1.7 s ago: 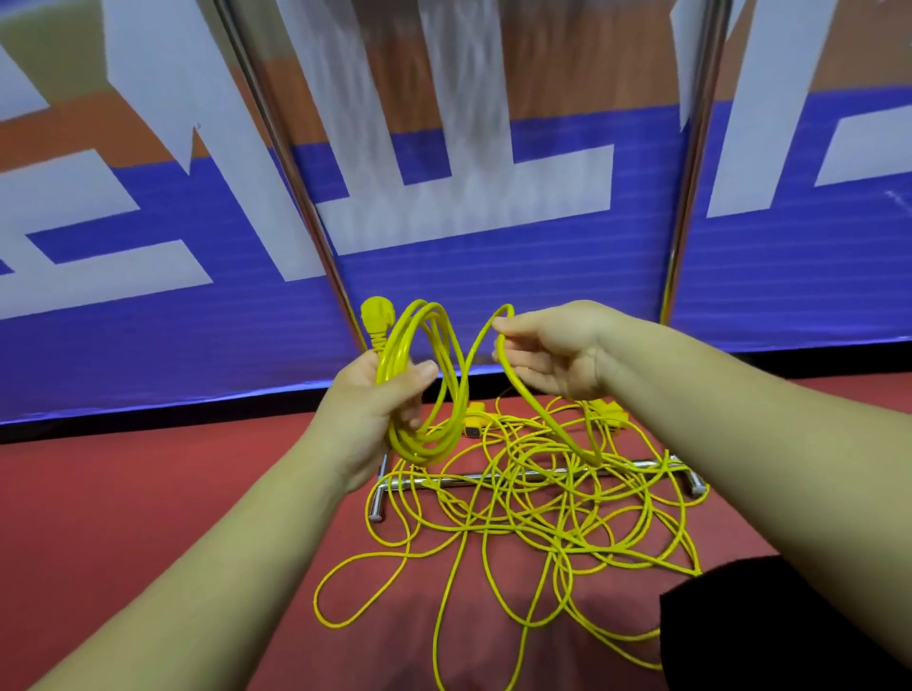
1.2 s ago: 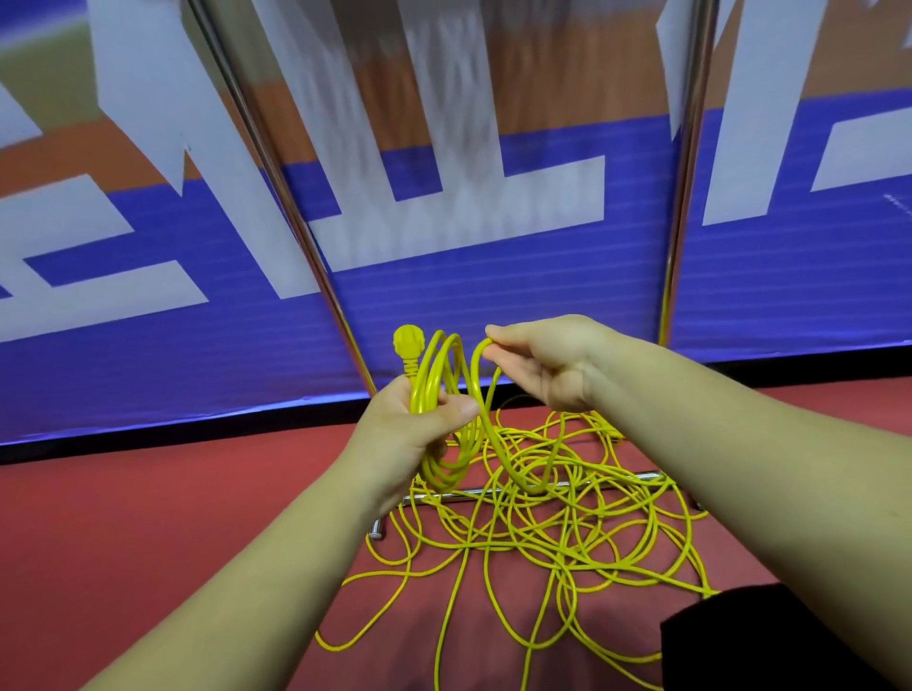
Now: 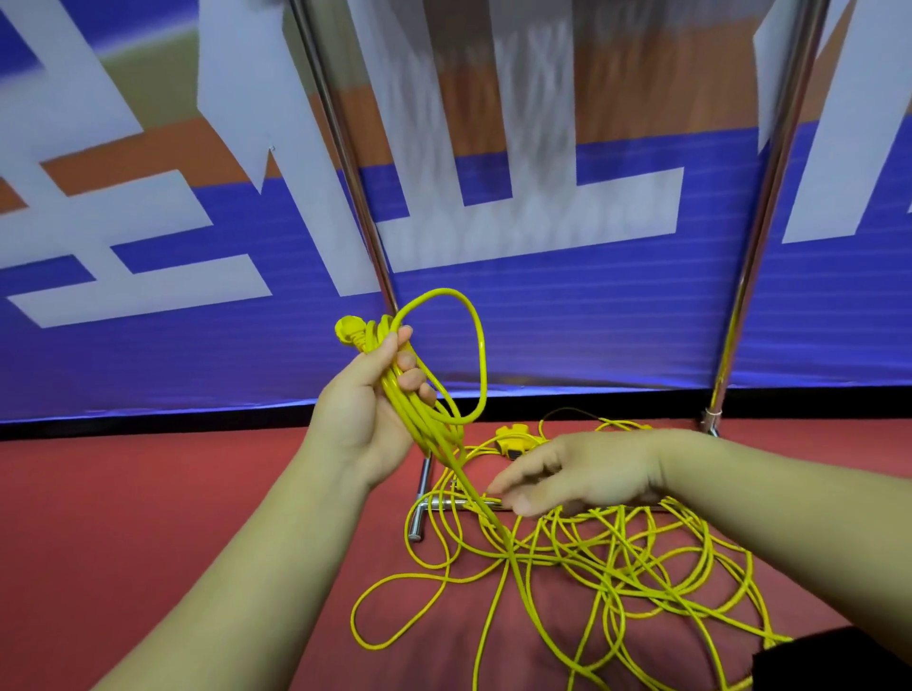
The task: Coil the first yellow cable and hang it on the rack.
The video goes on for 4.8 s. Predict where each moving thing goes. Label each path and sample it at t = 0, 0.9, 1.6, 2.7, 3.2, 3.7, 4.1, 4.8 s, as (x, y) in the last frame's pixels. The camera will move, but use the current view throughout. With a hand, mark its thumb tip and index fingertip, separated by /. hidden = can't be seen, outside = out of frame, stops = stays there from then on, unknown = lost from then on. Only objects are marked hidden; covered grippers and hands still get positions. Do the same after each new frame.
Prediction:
yellow power cable with plug: (428, 406) (401, 411) (443, 411) (515, 421) (506, 437) (516, 434) (512, 441) (428, 404)
left hand: (402, 335)/(416, 330) (336, 326)/(367, 330) (457, 389)/(442, 403) (510, 413)/(516, 387) (490, 405)/(488, 395) (475, 376)/(454, 347) (469, 384)/(470, 310) (389, 348)/(401, 319)
right hand: (515, 514)/(489, 503) (559, 542)/(554, 543) (549, 383)/(550, 387) (544, 337)/(550, 308) (548, 345)/(513, 322) (538, 322)/(505, 302) (535, 332)/(501, 310) (486, 464)/(525, 429)

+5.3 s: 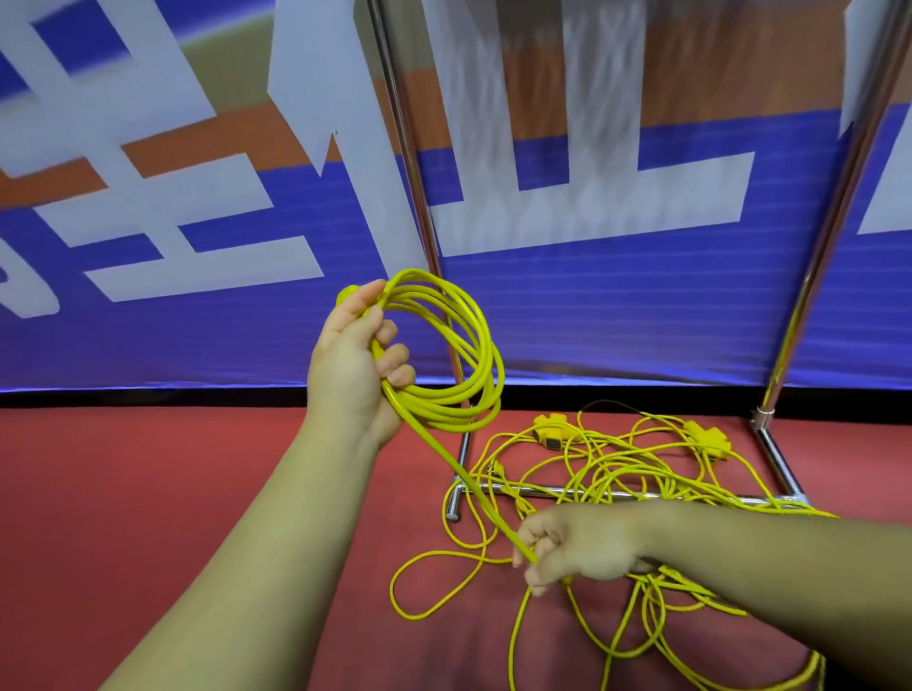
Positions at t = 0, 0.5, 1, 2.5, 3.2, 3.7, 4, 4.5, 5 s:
yellow power cable with plug: (445, 363) (427, 384) (458, 404) (474, 408) (519, 426) (522, 474) (494, 424) (457, 418) (512, 383)
left hand: (381, 311)/(389, 283) (381, 323)/(389, 291) (422, 347)/(429, 315) (454, 354)/(466, 327) (530, 317)/(548, 350) (578, 396)/(577, 410) (524, 375)/(524, 384) (464, 360)/(463, 335) (506, 330)/(520, 306)
right hand: (526, 573)/(520, 562) (577, 416)/(602, 432) (666, 314)/(677, 317) (660, 422)/(661, 423) (608, 351)/(613, 364) (608, 348)/(609, 350) (630, 375)/(620, 363) (638, 386)/(631, 397) (633, 404)/(643, 407)

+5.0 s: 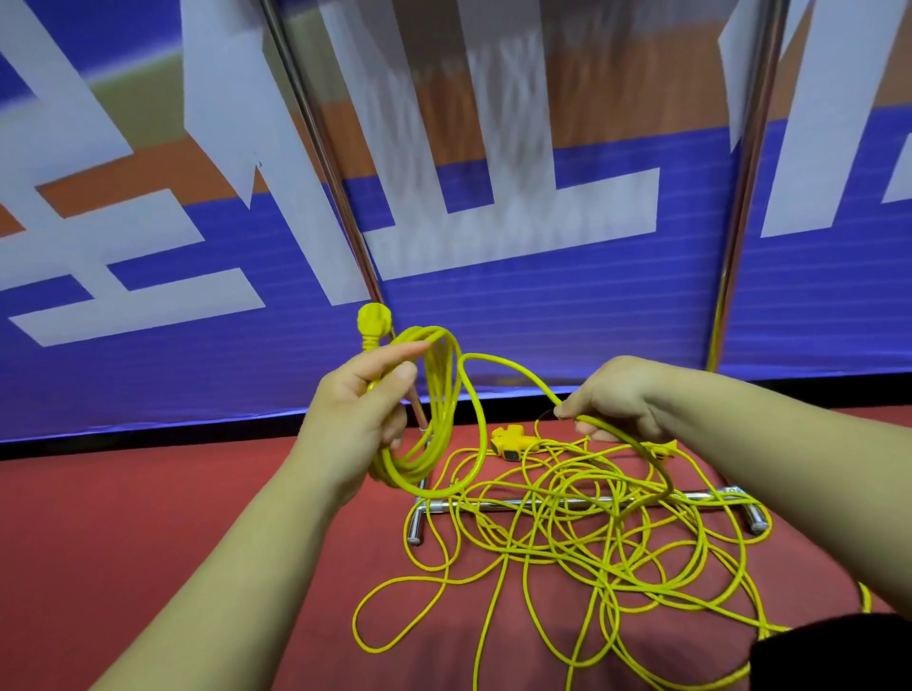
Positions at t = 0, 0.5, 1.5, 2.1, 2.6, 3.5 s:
yellow power cable with plug: (430, 410) (443, 434) (382, 458) (448, 481) (411, 485) (435, 444)
left hand: (411, 361)/(424, 337) (433, 384)/(441, 366) (351, 407)/(368, 387) (440, 443)/(458, 408) (401, 413)/(414, 408) (412, 409)/(433, 384)
right hand: (555, 419)/(566, 421) (550, 382)/(555, 386) (582, 444)/(593, 454) (519, 371)/(522, 380) (541, 370)/(528, 401) (542, 407)/(544, 411)

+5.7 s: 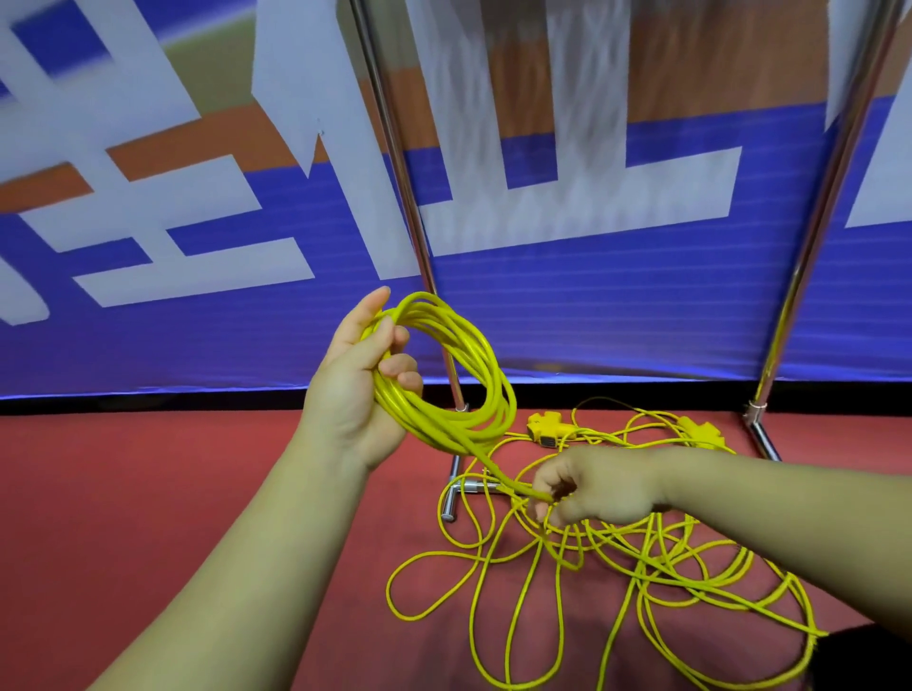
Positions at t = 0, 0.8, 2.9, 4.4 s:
yellow power cable with plug: (449, 382) (428, 419) (474, 376) (484, 397)
left hand: (394, 320)/(391, 286) (438, 374)/(464, 365) (474, 344)/(487, 312) (494, 359)/(465, 295)
right hand: (550, 516)/(540, 514) (638, 433)/(625, 436) (599, 388)/(599, 397) (538, 432)/(519, 424)

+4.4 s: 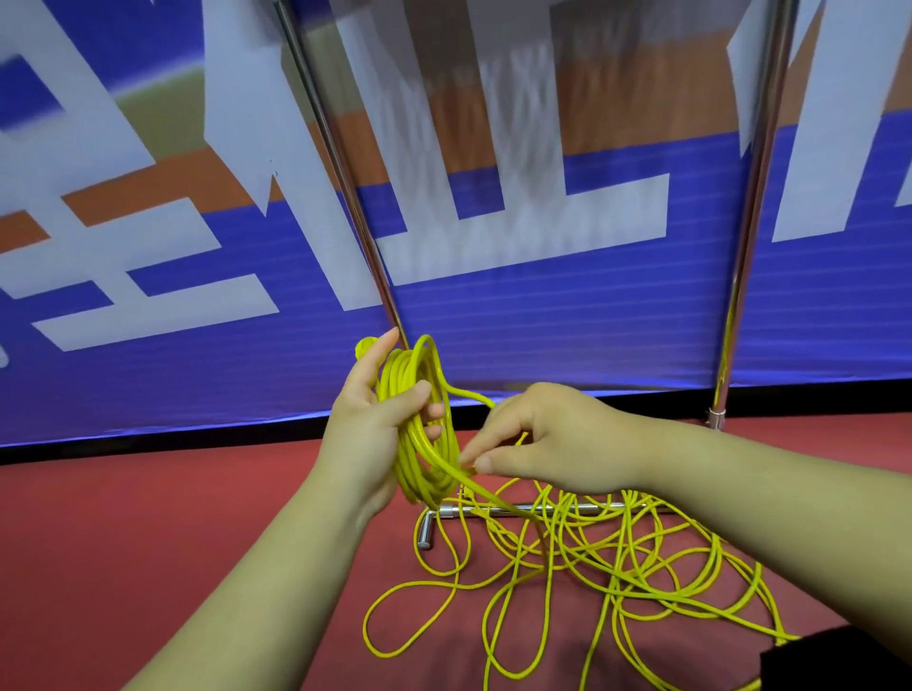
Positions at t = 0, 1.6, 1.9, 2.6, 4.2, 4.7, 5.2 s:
yellow power cable with plug: (423, 427) (466, 464) (492, 453) (396, 394) (459, 416) (486, 431) (483, 418)
right hand: (474, 460)/(456, 453) (498, 424)/(464, 352) (502, 378)/(483, 327) (446, 554)/(444, 488) (581, 410)/(578, 411) (566, 362)/(560, 353) (561, 360)/(557, 353)

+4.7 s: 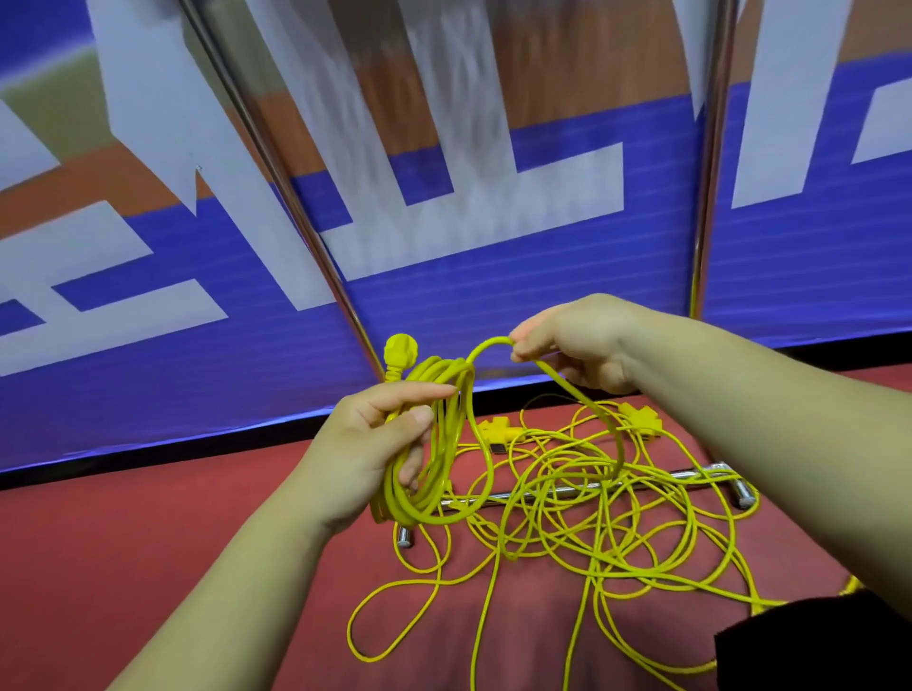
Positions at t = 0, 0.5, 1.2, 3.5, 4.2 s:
yellow power cable with plug: (435, 442) (433, 426) (436, 412) (283, 395) (288, 481)
left hand: (441, 414)/(459, 393) (413, 399)/(425, 375) (456, 405)/(447, 356) (166, 351)/(163, 335) (303, 414)/(318, 401)
right hand: (520, 357)/(512, 348) (515, 355)/(510, 348) (489, 327)/(490, 324) (433, 579)/(433, 566) (483, 391)/(479, 394)

